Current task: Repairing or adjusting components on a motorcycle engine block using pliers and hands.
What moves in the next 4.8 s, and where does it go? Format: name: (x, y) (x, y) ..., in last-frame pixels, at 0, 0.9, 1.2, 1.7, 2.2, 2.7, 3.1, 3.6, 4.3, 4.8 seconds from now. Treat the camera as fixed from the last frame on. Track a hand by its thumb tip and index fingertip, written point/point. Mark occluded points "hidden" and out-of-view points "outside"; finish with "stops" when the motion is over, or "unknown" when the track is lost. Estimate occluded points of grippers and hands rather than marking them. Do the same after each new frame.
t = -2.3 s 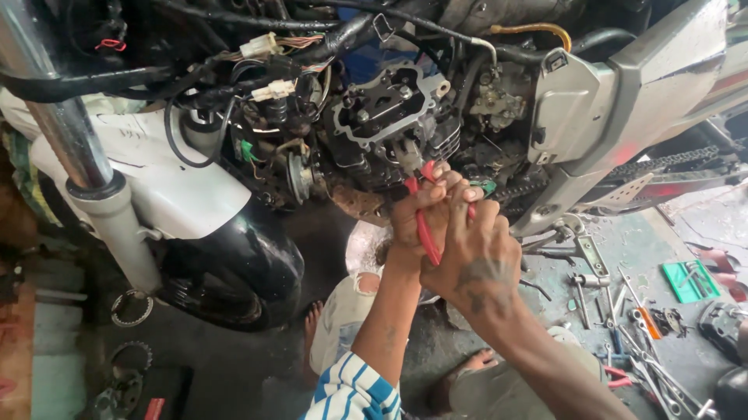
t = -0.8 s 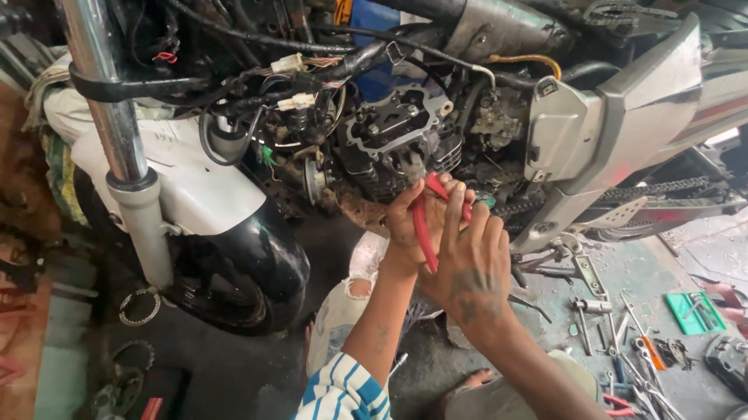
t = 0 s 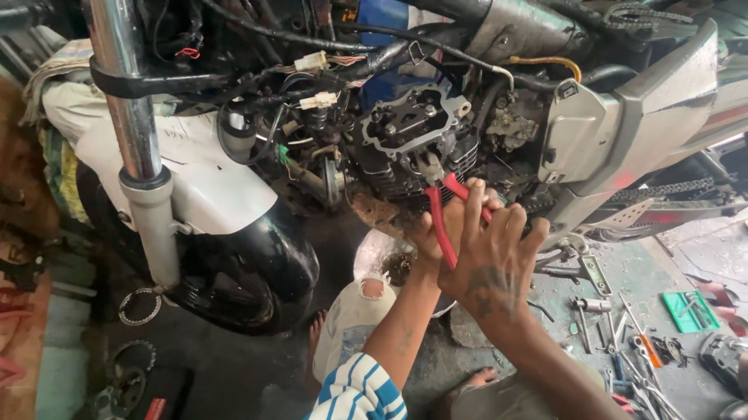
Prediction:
red-handled pliers: (441, 198) (450, 185) (449, 185) (457, 201) (460, 206) (451, 200) (455, 206) (439, 336) (395, 359) (359, 377)
left hand: (423, 218)/(474, 186) (445, 229)/(465, 191) (454, 225)/(466, 196) (467, 202)/(472, 196) (465, 209)/(487, 182) (474, 204)/(461, 200) (476, 215)/(454, 232) (443, 287)/(440, 302) (382, 362)/(373, 359) (419, 319)/(399, 294)
right hand: (453, 263)/(482, 181) (453, 267)/(478, 178) (449, 266)/(477, 180) (446, 255)/(486, 193) (443, 264)/(496, 197) (457, 257)/(454, 221) (450, 267)/(440, 242) (451, 239)/(450, 219) (411, 168)/(415, 159) (408, 163)/(416, 158)

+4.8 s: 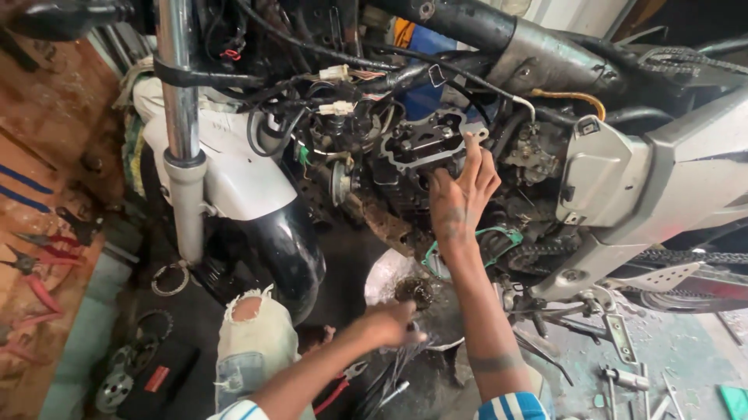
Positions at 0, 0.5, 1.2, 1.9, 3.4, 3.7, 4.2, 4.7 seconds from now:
left hand: (423, 339)/(409, 312) (415, 197)/(406, 178) (400, 126)/(403, 128) (396, 139)/(404, 122) (399, 137)/(407, 127) (407, 129)/(409, 126) (453, 121)/(454, 113) (444, 124)/(447, 112)

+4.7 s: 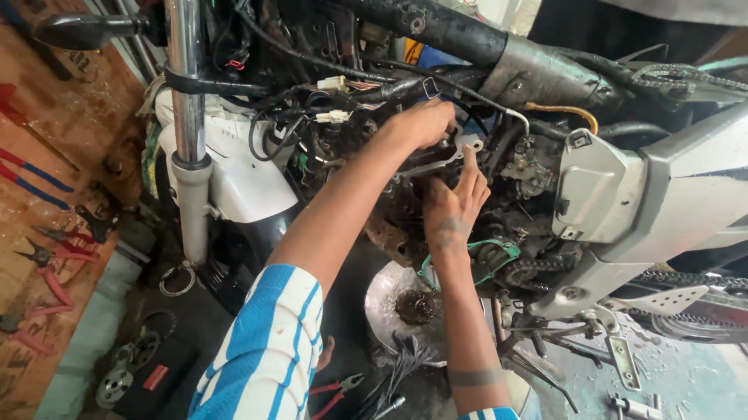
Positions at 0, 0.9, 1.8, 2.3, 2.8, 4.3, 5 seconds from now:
left hand: (442, 135)/(447, 123) (443, 135)/(449, 127) (423, 191)/(428, 156) (427, 184)/(427, 160) (423, 185)/(424, 160) (420, 174)/(420, 153) (422, 181)/(423, 158)

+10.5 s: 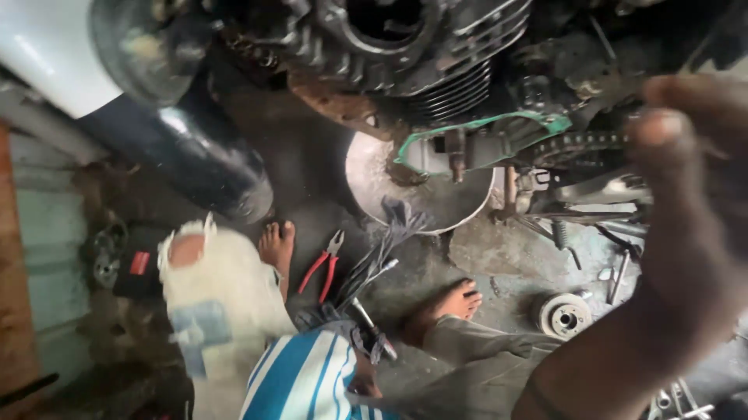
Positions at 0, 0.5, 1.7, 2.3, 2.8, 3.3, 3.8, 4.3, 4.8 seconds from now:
left hand: (424, 330)/(428, 317) (418, 316)/(418, 298) (387, 163)/(379, 21) (394, 167)/(378, 26) (390, 132)/(371, 44) (402, 157)/(386, 36) (392, 164)/(376, 34) (396, 171)/(373, 21) (390, 157)/(387, 29)
right hand: (652, 123)/(658, 103) (533, 143)/(555, 112) (400, 56)/(416, 71) (402, 57)/(416, 81) (399, 53)/(421, 71) (401, 63)/(415, 66) (400, 60)/(413, 55) (400, 87)/(432, 33) (393, 111)/(435, 43)

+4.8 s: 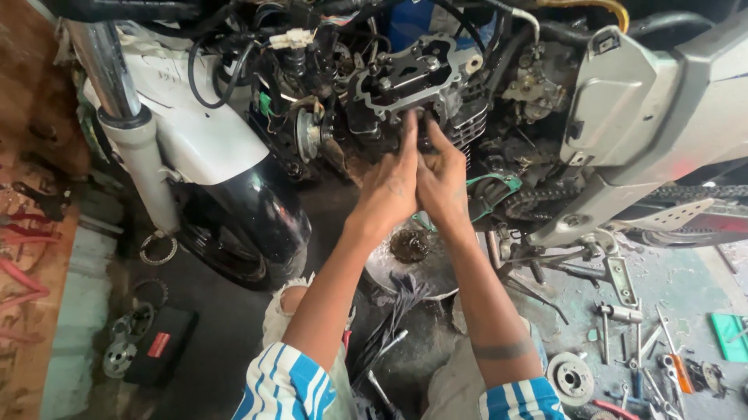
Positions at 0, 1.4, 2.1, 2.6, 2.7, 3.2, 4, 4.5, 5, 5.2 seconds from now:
left hand: (412, 181)/(409, 109) (414, 183)/(398, 111) (399, 173)/(393, 107) (399, 170)/(398, 111) (398, 169)/(402, 105) (404, 170)/(394, 106) (410, 163)/(394, 105) (408, 168)/(396, 105) (419, 158)/(397, 109) (419, 171)/(401, 112)
right hand: (413, 152)/(431, 116) (413, 156)/(426, 113) (415, 137)/(427, 110) (406, 146)/(422, 108) (407, 145)/(422, 109) (405, 145)/(418, 108) (410, 147)/(423, 106) (411, 145)/(422, 108) (415, 139)/(422, 97) (421, 128)/(423, 104)

